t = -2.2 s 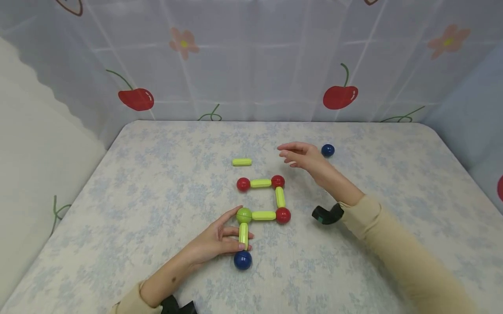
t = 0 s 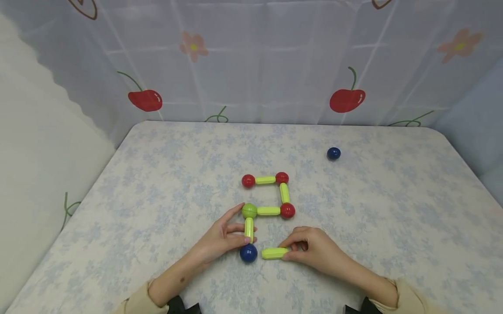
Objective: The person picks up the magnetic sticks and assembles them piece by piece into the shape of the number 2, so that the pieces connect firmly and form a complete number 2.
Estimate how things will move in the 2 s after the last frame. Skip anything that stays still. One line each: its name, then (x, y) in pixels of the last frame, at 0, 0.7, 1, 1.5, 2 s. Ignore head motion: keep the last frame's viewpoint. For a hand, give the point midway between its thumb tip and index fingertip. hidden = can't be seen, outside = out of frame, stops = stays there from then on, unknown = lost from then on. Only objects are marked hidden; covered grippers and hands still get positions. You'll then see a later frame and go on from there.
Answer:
left hand: (250, 221) (257, 251) (260, 257) (261, 256) (260, 252)
right hand: (282, 254) (277, 257) (278, 255) (335, 160) (337, 153)

